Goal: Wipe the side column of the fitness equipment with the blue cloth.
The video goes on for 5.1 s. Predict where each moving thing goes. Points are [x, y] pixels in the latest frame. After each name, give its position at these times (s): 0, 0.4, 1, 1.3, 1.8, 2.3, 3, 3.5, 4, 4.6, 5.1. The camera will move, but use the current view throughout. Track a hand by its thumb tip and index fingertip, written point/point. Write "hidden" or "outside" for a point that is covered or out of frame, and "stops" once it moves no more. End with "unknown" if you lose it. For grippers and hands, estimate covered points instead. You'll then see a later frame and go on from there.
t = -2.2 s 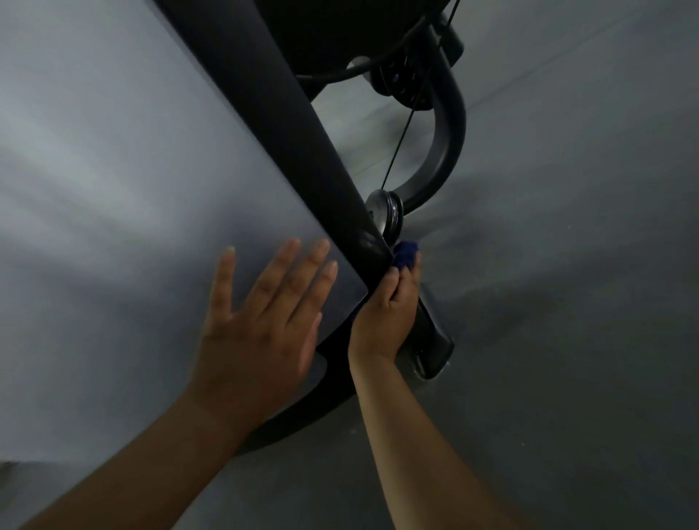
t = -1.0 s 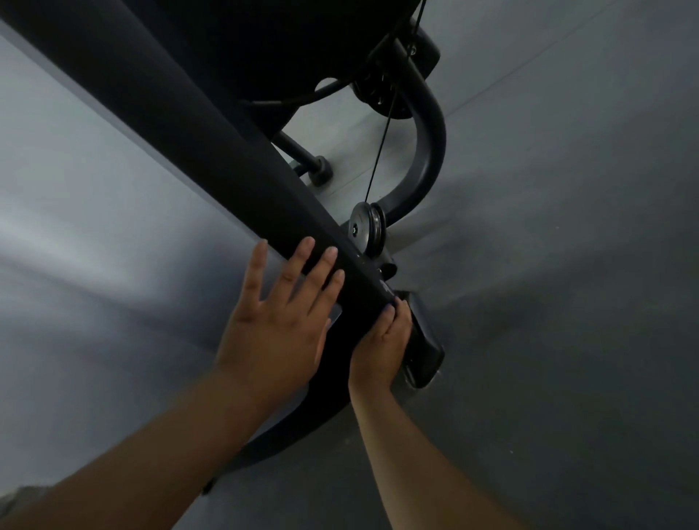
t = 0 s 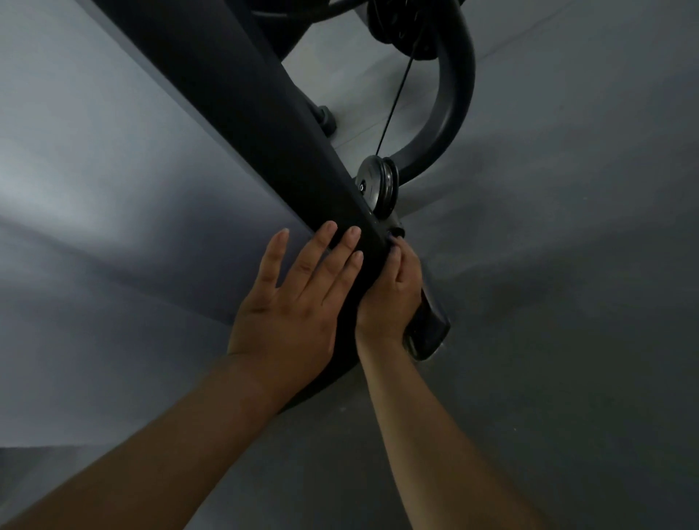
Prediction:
blue cloth: hidden hidden [347, 298] [330, 295] [324, 327] [363, 350] [431, 298] [418, 324] [421, 321] [259, 360] [259, 417]
left hand: [342, 304]/[357, 241] [331, 311]/[348, 251] [253, 365]/[274, 307] [229, 370]/[253, 318] [237, 390]/[255, 342] [240, 392]/[251, 352] [253, 382]/[266, 346] [254, 379]/[269, 340] [247, 390]/[259, 352] [212, 434]/[175, 409] [205, 442]/[158, 428]
right hand: [400, 254]/[389, 240] [407, 282]/[410, 271] [339, 311]/[364, 282] [323, 307]/[352, 275] [317, 341]/[343, 312] [355, 354]/[380, 333] [421, 327]/[436, 298] [409, 344]/[427, 319] [411, 347]/[427, 316] [271, 383]/[259, 362] [298, 399]/[265, 406]

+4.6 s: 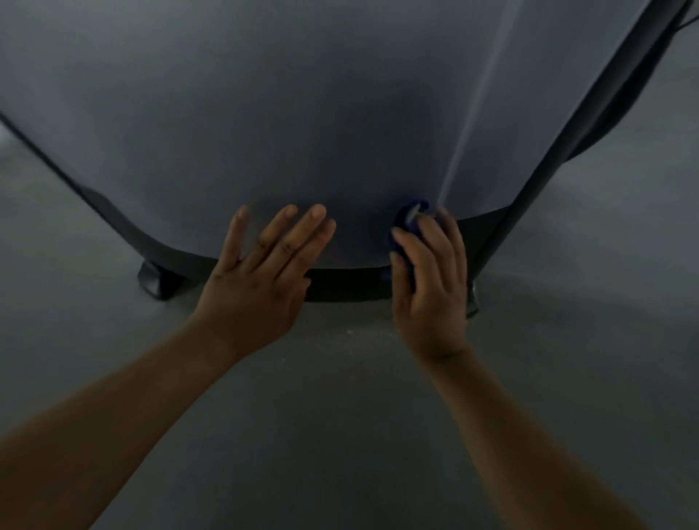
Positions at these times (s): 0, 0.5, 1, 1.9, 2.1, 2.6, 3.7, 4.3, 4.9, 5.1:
blue cloth: [406, 227] [322, 289] [285, 286] [209, 279] [210, 278] [212, 276] [158, 264] [118, 240] [119, 242] [82, 211]
left hand: [302, 272]/[314, 221] [264, 282]/[245, 236] [234, 267]/[175, 240] [246, 289]/[187, 267] [232, 284]/[178, 257] [267, 296]/[210, 269] [193, 262]/[158, 249] [140, 237]/[115, 230] [143, 237]/[115, 227] [97, 204]/[80, 202]
right hand: [401, 255]/[407, 229] [373, 292]/[336, 281] [299, 304]/[263, 287] [265, 291]/[217, 275] [262, 293]/[215, 272] [261, 298]/[214, 270] [280, 289]/[244, 263] [285, 294]/[255, 272] [287, 302]/[269, 278] [279, 297]/[261, 277]

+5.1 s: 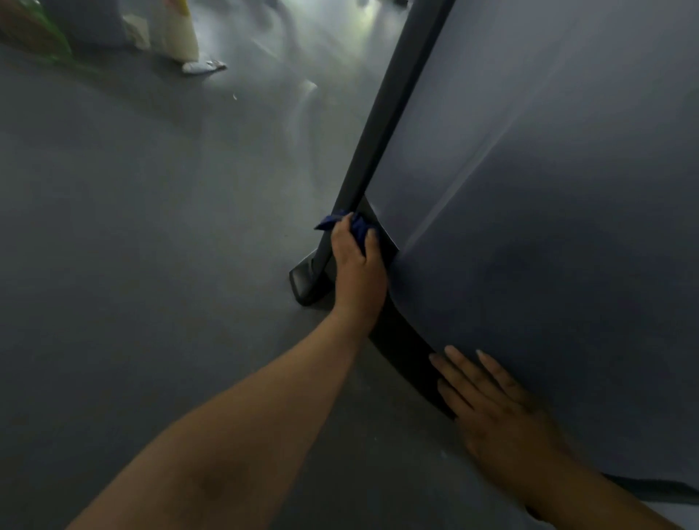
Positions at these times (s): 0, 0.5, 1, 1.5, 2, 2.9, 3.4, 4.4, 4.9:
blue cloth: [349, 227] [340, 230] [326, 245] [326, 262] [310, 262] [306, 274] [302, 273] [308, 270] [327, 289]
left hand: [370, 233]/[349, 217] [360, 233]/[339, 219] [341, 243]/[324, 239] [341, 263]/[327, 252] [321, 271]/[318, 253] [314, 296]/[306, 272] [319, 291]/[295, 265] [325, 292]/[302, 259] [344, 319]/[349, 295]
right hand: [465, 414]/[447, 376] [464, 411]/[446, 374] [467, 409]/[450, 367] [440, 405]/[424, 371] [426, 401]/[413, 362] [419, 394]/[409, 360] [419, 393]/[410, 357] [416, 398]/[409, 363] [427, 411]/[415, 384]

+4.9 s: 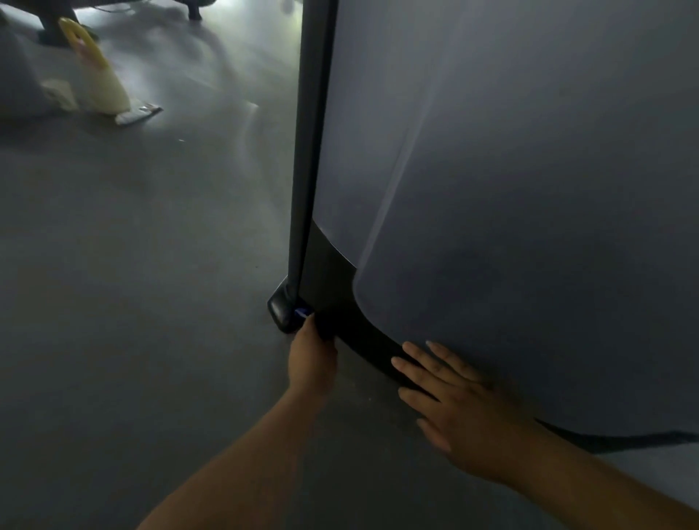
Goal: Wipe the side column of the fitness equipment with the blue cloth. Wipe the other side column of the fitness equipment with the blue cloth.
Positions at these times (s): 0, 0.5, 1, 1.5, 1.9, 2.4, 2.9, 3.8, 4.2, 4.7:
blue cloth: [304, 315] [421, 407] [677, 517] outside hidden hidden hidden hidden hidden hidden
left hand: [327, 340]/[327, 315] [438, 414]/[432, 381] outside/[669, 480] outside unknown
right hand: [420, 419]/[405, 394] [522, 526]/[495, 488] outside/[692, 479] outside unknown

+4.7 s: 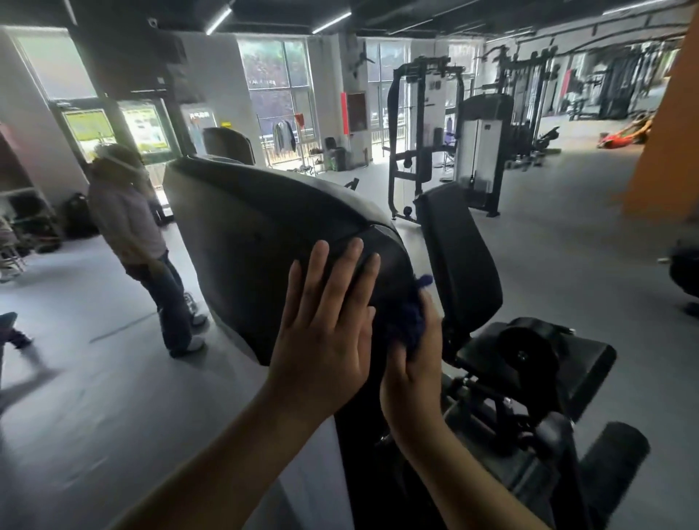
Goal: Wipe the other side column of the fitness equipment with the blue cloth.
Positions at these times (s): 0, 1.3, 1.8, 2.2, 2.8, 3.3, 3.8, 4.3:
blue cloth: [406, 319] [412, 332] [414, 316] [427, 353] [421, 392] [411, 410] [435, 437] [454, 475]
left hand: [364, 306]/[360, 255] [388, 310]/[364, 255] [388, 310]/[366, 254] [389, 310]/[364, 258] [388, 313]/[365, 259] [387, 314]/[363, 259] [400, 392]/[402, 343] [398, 466]/[401, 427]
right hand: [394, 329]/[416, 282] [405, 362]/[412, 298] [405, 336]/[421, 275] [414, 365]/[432, 300] [418, 388]/[414, 352] [417, 420]/[410, 409] [435, 450]/[428, 444] [446, 489]/[441, 461]

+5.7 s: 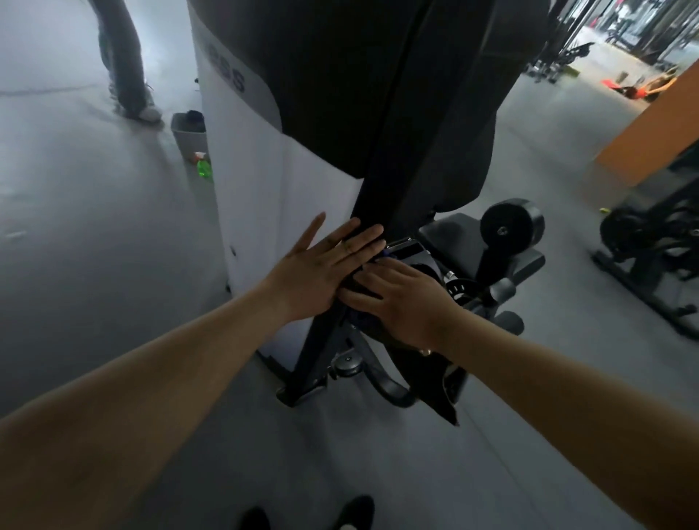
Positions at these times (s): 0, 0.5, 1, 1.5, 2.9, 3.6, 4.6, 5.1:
blue cloth: hidden hidden hidden hidden [358, 295] hidden [347, 314] [345, 338]
left hand: [340, 277]/[375, 237] [340, 275]/[377, 240] [344, 270]/[378, 240] [352, 270]/[378, 240] [352, 287]/[361, 266] [350, 289]/[360, 267] [354, 301]/[357, 274] [338, 325]/[346, 305]
right hand: [368, 305]/[349, 289] [383, 334]/[374, 323] [374, 320]/[371, 308] [382, 345]/[371, 326] [365, 301]/[368, 292] [376, 298]/[382, 285] [331, 323]/[338, 313] [342, 343]/[354, 335]

